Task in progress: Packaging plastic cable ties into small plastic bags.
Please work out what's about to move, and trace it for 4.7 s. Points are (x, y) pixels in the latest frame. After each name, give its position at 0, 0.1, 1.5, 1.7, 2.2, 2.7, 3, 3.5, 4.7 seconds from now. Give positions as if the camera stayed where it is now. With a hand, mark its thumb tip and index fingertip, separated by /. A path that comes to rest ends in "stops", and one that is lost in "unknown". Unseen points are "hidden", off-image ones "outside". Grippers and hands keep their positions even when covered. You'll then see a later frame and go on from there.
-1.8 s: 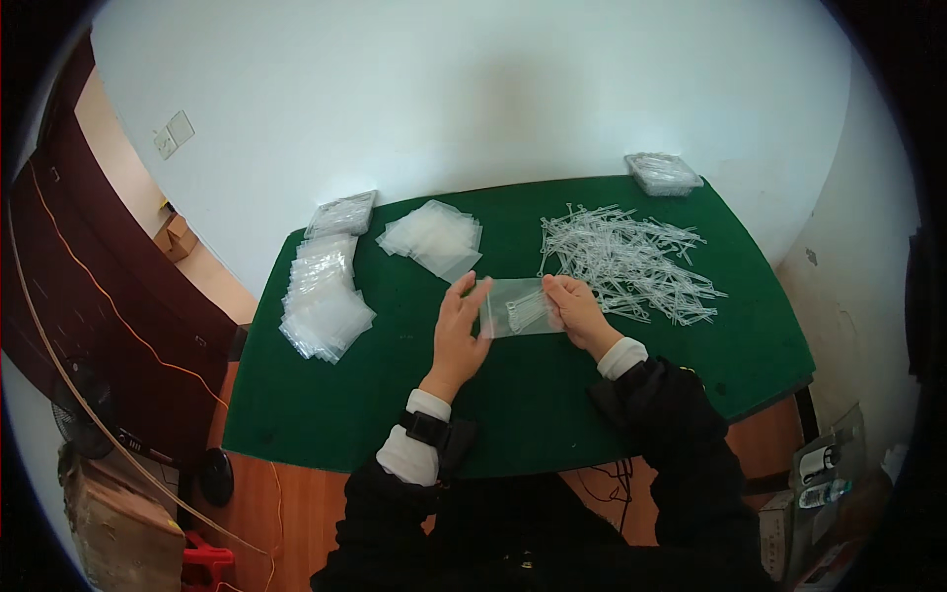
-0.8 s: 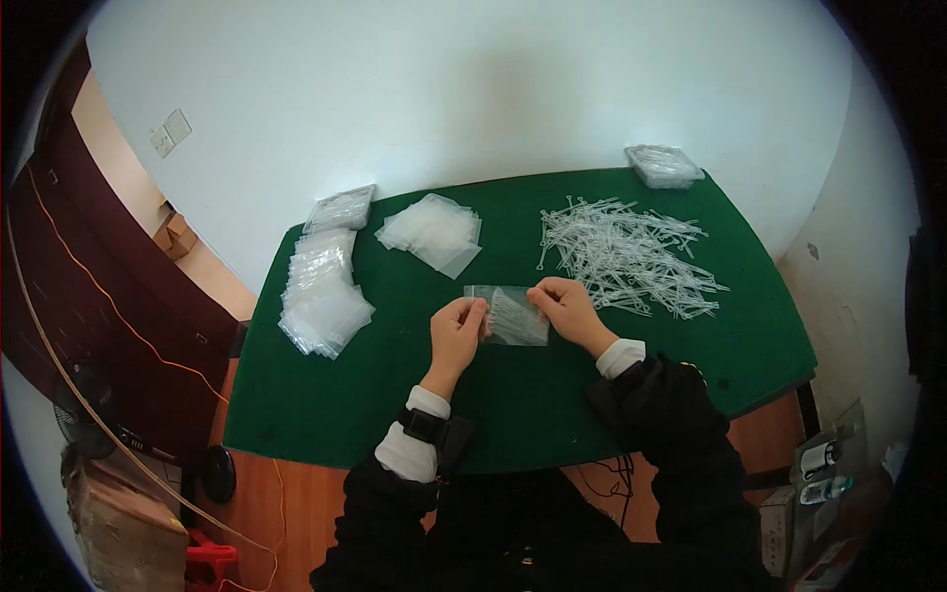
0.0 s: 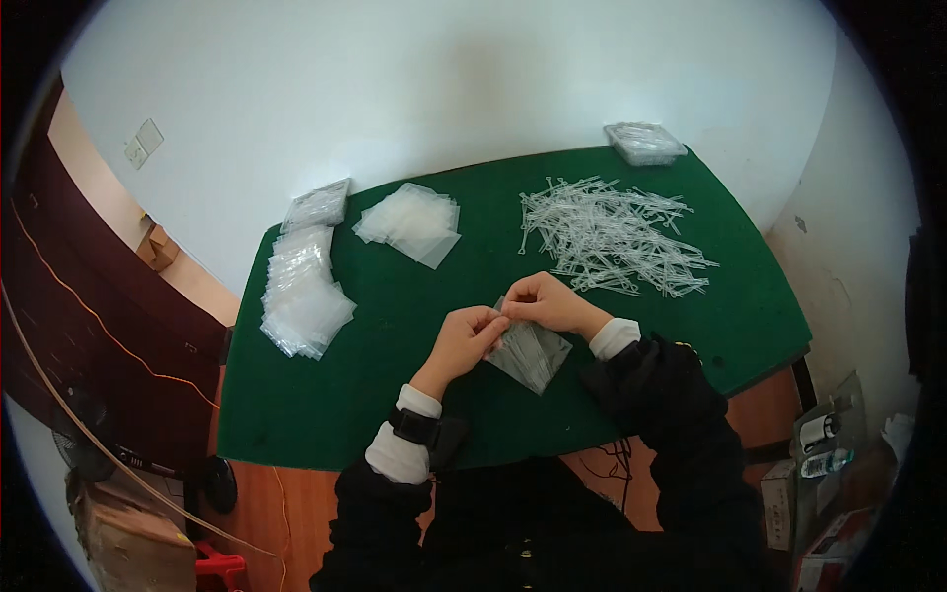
small clear plastic bag of cable ties: (525, 349) (525, 346) (523, 343) (524, 334) (531, 337) (530, 328) (531, 324) (527, 329) (498, 319)
left hand: (504, 321)/(506, 331) (503, 320)/(503, 329) (494, 317)/(494, 322) (488, 314)/(488, 318) (497, 318)/(495, 318) (494, 321)/(491, 322) (494, 321)/(490, 324) (485, 315)/(483, 304) (473, 304)/(471, 313)
right hand: (506, 311)/(509, 315) (505, 310)/(506, 314) (504, 306)/(506, 310) (510, 296)/(509, 300) (506, 309)/(506, 311) (514, 289)/(514, 294) (517, 285)/(518, 291) (512, 288)/(513, 295) (520, 308)/(521, 314)

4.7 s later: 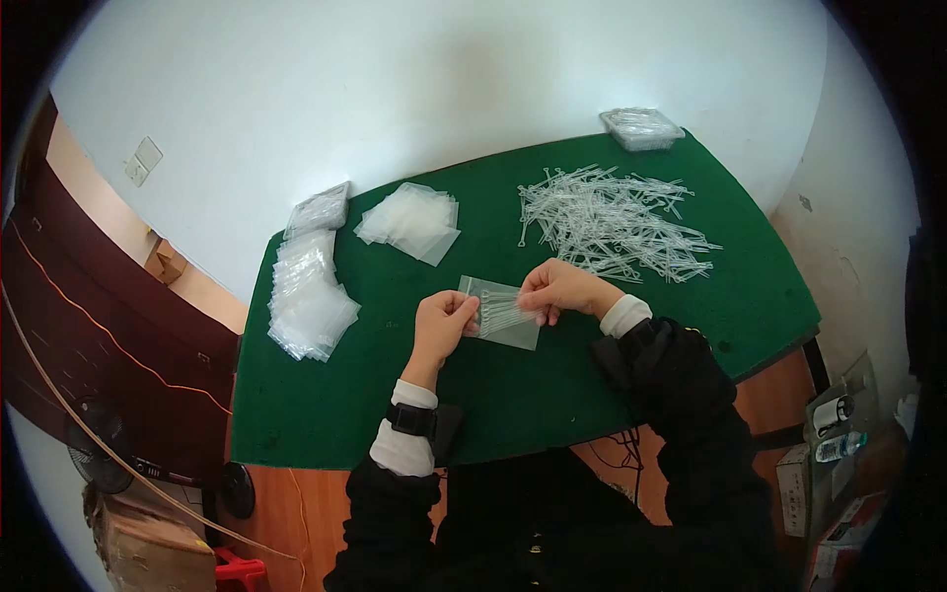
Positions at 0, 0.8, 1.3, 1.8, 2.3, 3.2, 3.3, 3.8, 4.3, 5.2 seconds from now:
small clear plastic bag of cable ties: (500, 312) (532, 335) (538, 340) (533, 324) (534, 332) (527, 325) (528, 325) (528, 335) (528, 328) (533, 325)
left hand: (475, 299)/(474, 308) (508, 322)/(507, 327) (509, 317)/(511, 325) (498, 311)/(503, 321) (495, 315)/(492, 316) stops
right hand: (521, 301)/(523, 306) (509, 286)/(513, 289) (508, 308)/(512, 306) (514, 280)/(518, 283) (505, 304)/(502, 297) (518, 286)/(520, 284) (519, 282)/(519, 281) (503, 306)/(501, 306) (510, 290)/(510, 289) (507, 304)/(495, 294)

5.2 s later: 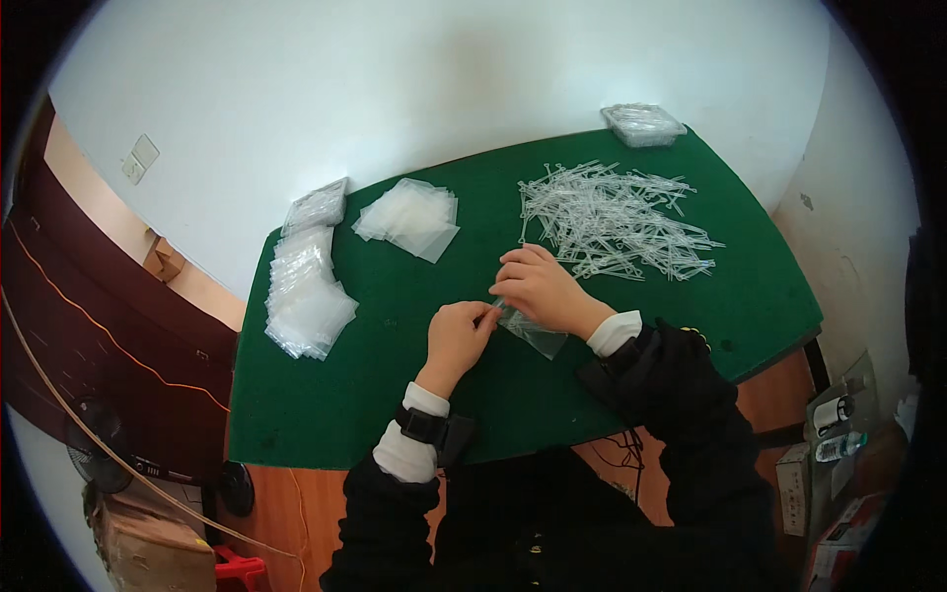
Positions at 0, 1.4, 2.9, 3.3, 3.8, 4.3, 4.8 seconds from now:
small clear plastic bag of cable ties: (534, 323) (527, 342) (513, 294) (511, 293) (322, 323) (321, 320) (305, 330)
left hand: (495, 312)/(491, 314) (503, 318)/(494, 310) (487, 299)/(487, 306) (488, 299)/(487, 306) (317, 323)/(314, 329) (350, 321)/(307, 283) (328, 335)/(287, 287)
right hand: (509, 301)/(496, 291) (506, 312)/(507, 307) (533, 242)/(540, 250) (549, 237)/(552, 241) (533, 240)/(543, 251) (535, 241)/(547, 253) (529, 250)/(545, 262)

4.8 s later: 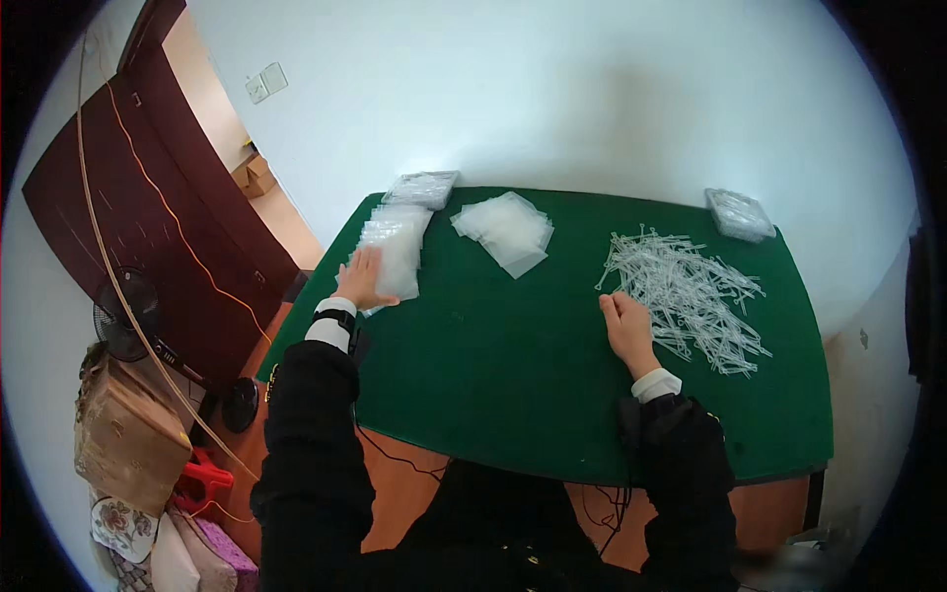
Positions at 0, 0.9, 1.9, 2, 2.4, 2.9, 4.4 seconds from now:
left hand: (396, 304)/(375, 247) outside outside outside unknown
right hand: (604, 297)/(614, 313) (591, 341)/(601, 336) (641, 377)/(645, 379) (643, 375)/(647, 377) (646, 376)/(649, 377) (647, 378)/(651, 377) (638, 377)/(643, 377)

